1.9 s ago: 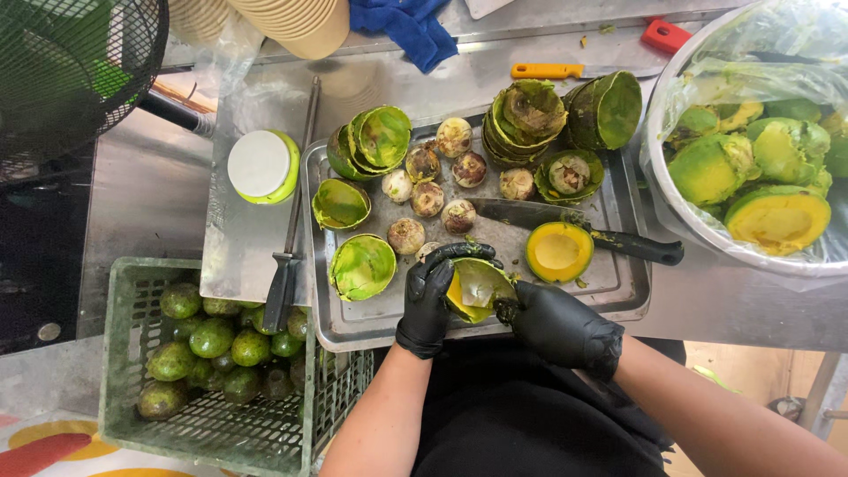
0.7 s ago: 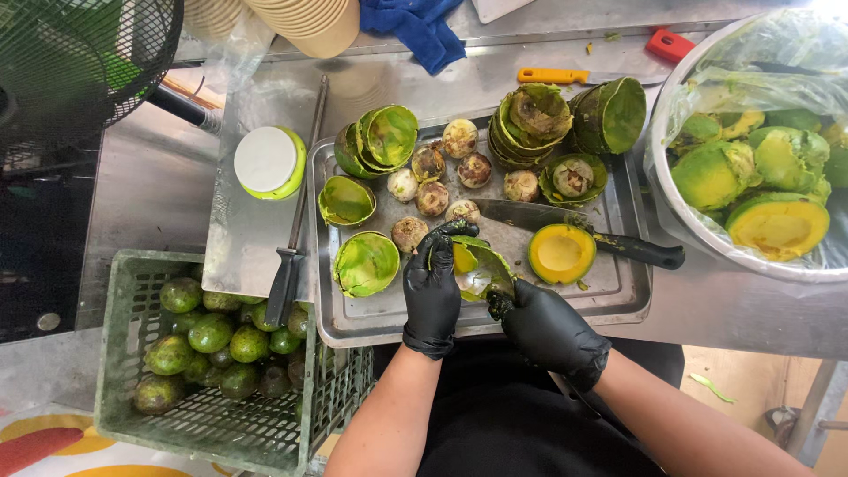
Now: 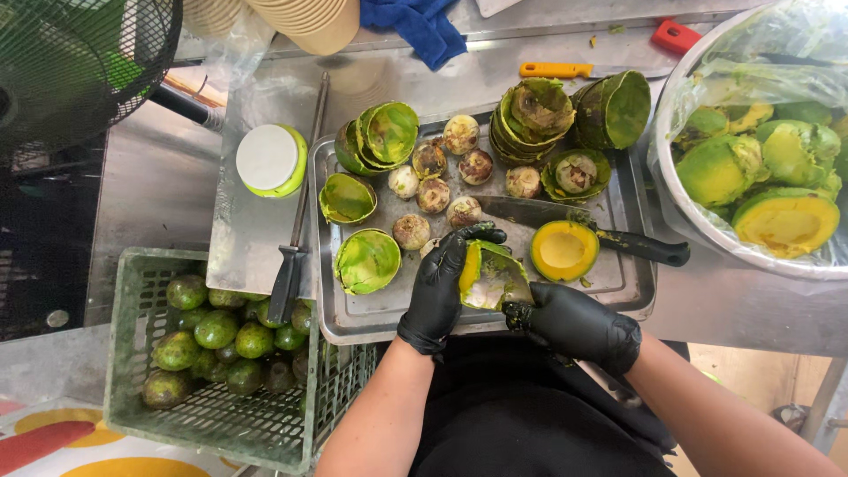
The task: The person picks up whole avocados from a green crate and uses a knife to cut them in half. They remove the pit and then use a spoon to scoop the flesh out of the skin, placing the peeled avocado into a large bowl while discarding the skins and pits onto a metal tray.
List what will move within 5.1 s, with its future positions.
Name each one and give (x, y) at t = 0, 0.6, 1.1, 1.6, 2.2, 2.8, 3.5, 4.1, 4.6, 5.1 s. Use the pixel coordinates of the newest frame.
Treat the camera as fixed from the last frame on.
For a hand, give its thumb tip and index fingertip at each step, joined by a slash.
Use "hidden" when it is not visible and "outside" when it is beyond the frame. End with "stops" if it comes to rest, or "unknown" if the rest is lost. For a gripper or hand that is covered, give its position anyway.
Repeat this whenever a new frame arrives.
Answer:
large metal spoon: (498, 291) (507, 301) (506, 300) (508, 303) (737, 176) (696, 185) (776, 92) stops
avocado half skin: (493, 274) (497, 279) (500, 276) (502, 279) (457, 265) (411, 252) (367, 233) (368, 223) (383, 195) (383, 195)
scooped avocado flesh half: (472, 269) (475, 281) (478, 279) (489, 285) (631, 233) (616, 192) hidden hidden (717, 151) (721, 162)
left hand: (462, 240)/(494, 235) (475, 259)/(503, 248) (472, 258)/(493, 245) (475, 255)/(505, 251) (415, 240)/(452, 220) (370, 246)/(392, 222) (325, 225)/(342, 199) (344, 223)/(344, 198) (333, 180)/(312, 157) (595, 289)/(547, 204)
right hand: (510, 309)/(510, 320) (513, 312)/(525, 324) (521, 313)/(521, 330) (525, 316)/(525, 315) (746, 253)/(724, 239) (719, 247)/(716, 207) (627, 225)/(614, 208) (596, 225)/(613, 204) (763, 145)/(752, 142) (616, 264)/(615, 234)

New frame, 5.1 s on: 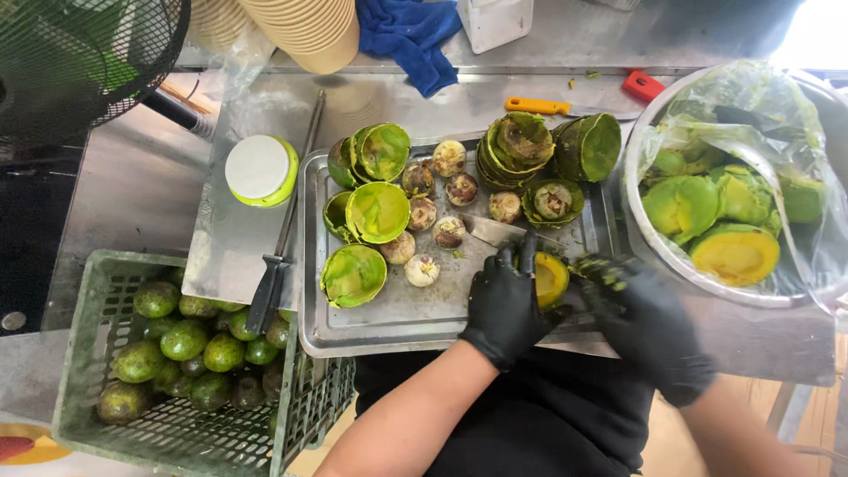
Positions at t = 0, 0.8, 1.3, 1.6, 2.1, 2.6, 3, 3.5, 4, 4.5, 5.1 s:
large metal spoon: (749, 150) (764, 156) (796, 126) (771, 195) (505, 270) (503, 267) (496, 269) (485, 274) (493, 281) (499, 286) (500, 288)
avocado half skin: (547, 281) (441, 291) (467, 295) (441, 285) (451, 284) (446, 277) (425, 276) (432, 292) (433, 292) (452, 292) (457, 286)
yellow avocado flesh half: (546, 278) (441, 287) (468, 291) (441, 281) (455, 281) (446, 273) (438, 273) (442, 279) (446, 280) (465, 288) (466, 285)
left hand: (569, 313)/(528, 231) (451, 300)/(438, 260) (452, 304)/(453, 257) (417, 277)/(450, 252) (444, 285)/(435, 252) (407, 268)/(437, 245) (437, 282)/(429, 252) (450, 299)/(431, 260) (449, 300)/(440, 261) (462, 293)/(465, 264) (459, 278)/(467, 254)
right hand: (588, 291)/(588, 263) (775, 208)/(776, 176) (811, 189)/(825, 175) (755, 280)/(738, 274) (534, 318)/(526, 302) (525, 320)/(518, 300) (518, 317)/(512, 308) (510, 328)/(505, 302) (500, 330)/(508, 308) (507, 322)/(513, 317) (501, 309)/(509, 319)

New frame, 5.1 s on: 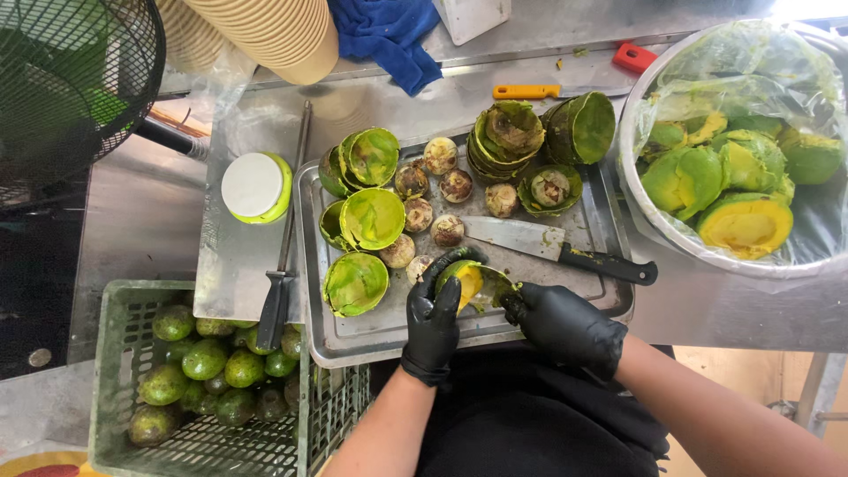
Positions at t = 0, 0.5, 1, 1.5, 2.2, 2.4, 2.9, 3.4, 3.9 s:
large metal spoon: (496, 285) (492, 270) (503, 273) (513, 282) (559, 256) (573, 248) (789, 138) (715, 204) (718, 110)
avocado half skin: (457, 285) (473, 279) (481, 283) (488, 300) (461, 294) (457, 277) (469, 281) (486, 277) (485, 270)
yellow avocado flesh half: (466, 284) (473, 275) (481, 281) (490, 298) (503, 310) (583, 278) (712, 222) (726, 193) (706, 156)
left hand: (457, 277)/(465, 252) (457, 272)/(459, 250) (461, 262)/(475, 251) (477, 271)/(495, 265) (471, 289)/(472, 261) (435, 276)/(447, 245) (459, 284)/(463, 245) (471, 282)/(475, 247) (470, 280)/(476, 243)
right hand: (505, 303)/(515, 313) (501, 286)/(506, 279) (513, 290)/(516, 286) (516, 302)/(518, 294) (540, 317)/(526, 298) (617, 299)/(609, 290) (796, 200)/(790, 191) (732, 241)/(723, 227) (742, 139)/(749, 146)

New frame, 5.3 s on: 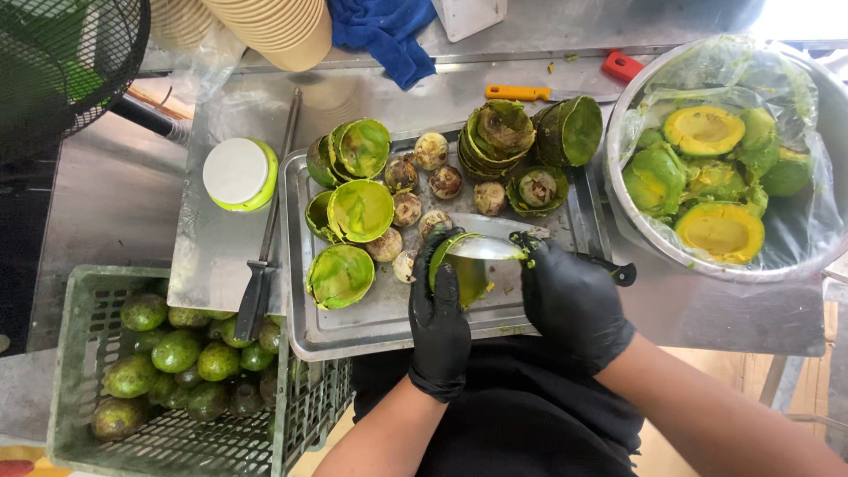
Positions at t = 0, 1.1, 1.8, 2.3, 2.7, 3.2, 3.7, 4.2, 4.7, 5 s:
large metal spoon: (493, 248) (460, 266) (494, 275) (732, 190) (748, 166) (750, 165) (780, 170) (830, 157) (772, 229) (737, 225)
avocado half skin: (458, 270) (441, 261) (421, 264) (471, 268) (468, 237) hidden hidden hidden (484, 254) (445, 214)
left hand: (443, 270)/(446, 239) (450, 255)/(396, 220) (387, 245)/(404, 219) (480, 271)/(472, 236) (640, 221)/(731, 192) (664, 205)/(683, 192) (695, 210)/(696, 178) (680, 192)/(694, 175) (474, 292)/(479, 267) (438, 260)/(440, 242)
right hand: (525, 270)/(526, 257) (472, 301)/(464, 293) (506, 303)/(491, 310) (755, 257)/(727, 232) (790, 196)/(779, 219) (823, 209)/(812, 194) (833, 226)/(818, 209) outside/(840, 213) (751, 261)/(738, 266) (723, 260)/(707, 271)

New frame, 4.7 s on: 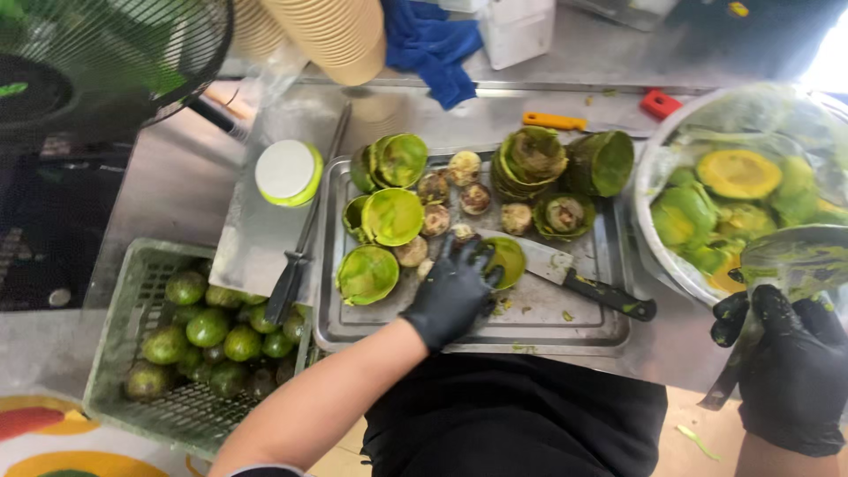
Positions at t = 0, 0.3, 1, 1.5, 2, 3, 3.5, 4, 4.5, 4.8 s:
large metal spoon: (788, 272) (757, 264) (755, 271) (754, 265) (753, 266) (745, 280) (755, 284) (755, 284) (756, 274) (766, 273)
avocado half skin: (394, 216) (394, 216) (387, 213) (406, 144) (382, 157) (397, 162) stops
avocado half skin: (502, 262) (470, 220) (390, 207) (416, 138) (384, 150) (399, 155) stops
ragged empty avocado skin: (367, 273) (367, 273) (367, 273) (367, 273) (367, 273) (367, 273) (370, 279) (344, 222) (350, 215) (359, 217)
left hand: (489, 298)/(496, 276) (458, 263)/(462, 247) (404, 238)/(411, 195) (428, 177)/(436, 118) (401, 172)/(390, 118) (369, 227)/(329, 198) (393, 301)/(356, 248) (371, 242)/(327, 183) (380, 230)/(353, 178) (532, 260)/(533, 212)
right hand: (765, 300)/(751, 304) (737, 297)/(720, 307) (736, 293)/(719, 296) (736, 291)/(718, 295) (736, 293)/(717, 299) (728, 305)/(712, 322) (740, 312)/(728, 324) (744, 310)/(729, 320) (734, 304)/(721, 306) (740, 301)/(726, 312)

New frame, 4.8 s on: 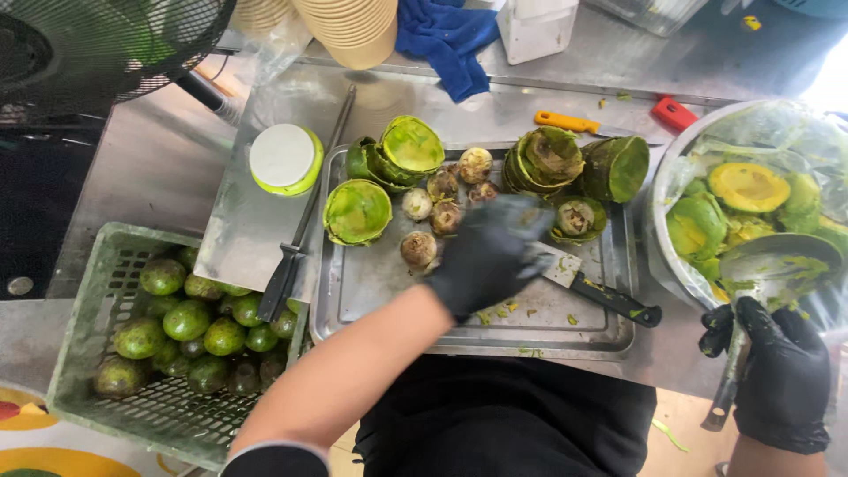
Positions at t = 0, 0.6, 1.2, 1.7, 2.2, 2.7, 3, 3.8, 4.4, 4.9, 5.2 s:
large metal spoon: (768, 281) (771, 281) (604, 295) (505, 303) (423, 275) (384, 294) (385, 286) stops
black-handled kitchen knife: (574, 277) (574, 277) (574, 277) (574, 277) (574, 277) (574, 277) (574, 277) (604, 280) (495, 306) (488, 321) (553, 268)
whole green avocado: hidden hidden hidden hidden hidden (280, 321) (211, 351) (365, 258) (435, 267) (484, 275) (488, 308)
left hand: (545, 262)/(549, 212) (569, 246)/(567, 235) (293, 276)/(276, 250) (262, 340)/(243, 329) (305, 317)/(293, 306) (293, 316)/(271, 309) (211, 353)/(192, 344) (316, 273)/(350, 237) (395, 259)/(417, 228) (477, 304)/(469, 269) (488, 305)/(466, 261)
right hand: (749, 309)/(733, 319) (750, 310)/(730, 319) (727, 297)/(704, 303) (558, 297)/(556, 307) (483, 273)/(488, 270) (465, 289)/(459, 276) (526, 270)/(519, 243) (644, 296)/(620, 286) (516, 352)/(521, 324) (515, 369)/(521, 307) (540, 323)/(531, 289)

